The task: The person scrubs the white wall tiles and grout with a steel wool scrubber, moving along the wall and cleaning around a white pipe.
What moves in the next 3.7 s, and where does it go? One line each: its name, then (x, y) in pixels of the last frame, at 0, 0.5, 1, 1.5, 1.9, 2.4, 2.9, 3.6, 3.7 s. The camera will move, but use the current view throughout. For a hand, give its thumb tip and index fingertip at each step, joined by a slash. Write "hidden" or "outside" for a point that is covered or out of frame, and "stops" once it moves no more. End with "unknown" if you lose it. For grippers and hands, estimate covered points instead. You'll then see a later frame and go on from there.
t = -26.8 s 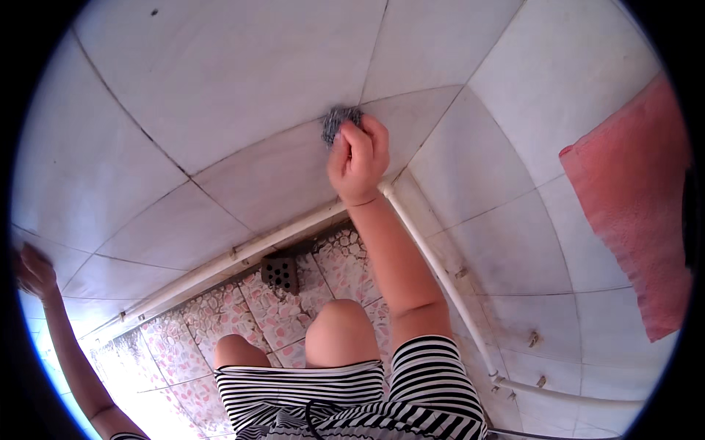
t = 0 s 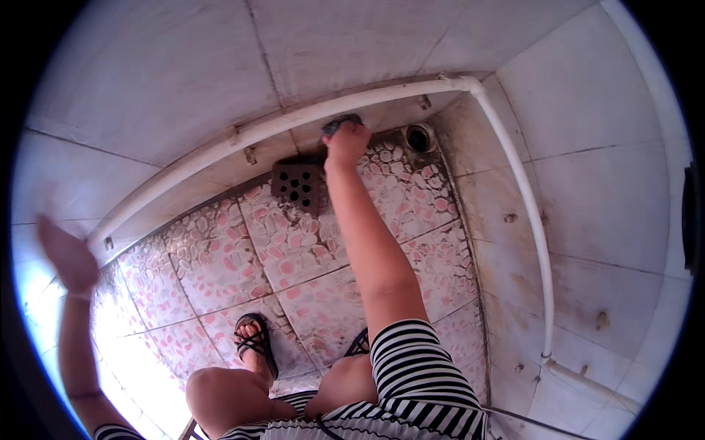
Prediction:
steel wool scrubber: (342, 124) (332, 121) (356, 126) (331, 126) (289, 135) (294, 139) (269, 149) (290, 161) (366, 134)
square perforated drain cover: (297, 187) (297, 185) (373, 177) stops
right hand: (345, 120)/(348, 120) (336, 115)/(339, 115) (360, 115)/(365, 116) (333, 114)/(339, 113) (291, 123)/(298, 119) (304, 126)/(312, 124) (269, 154)/(276, 148) (297, 154)/(304, 145) (355, 132)/(363, 127)

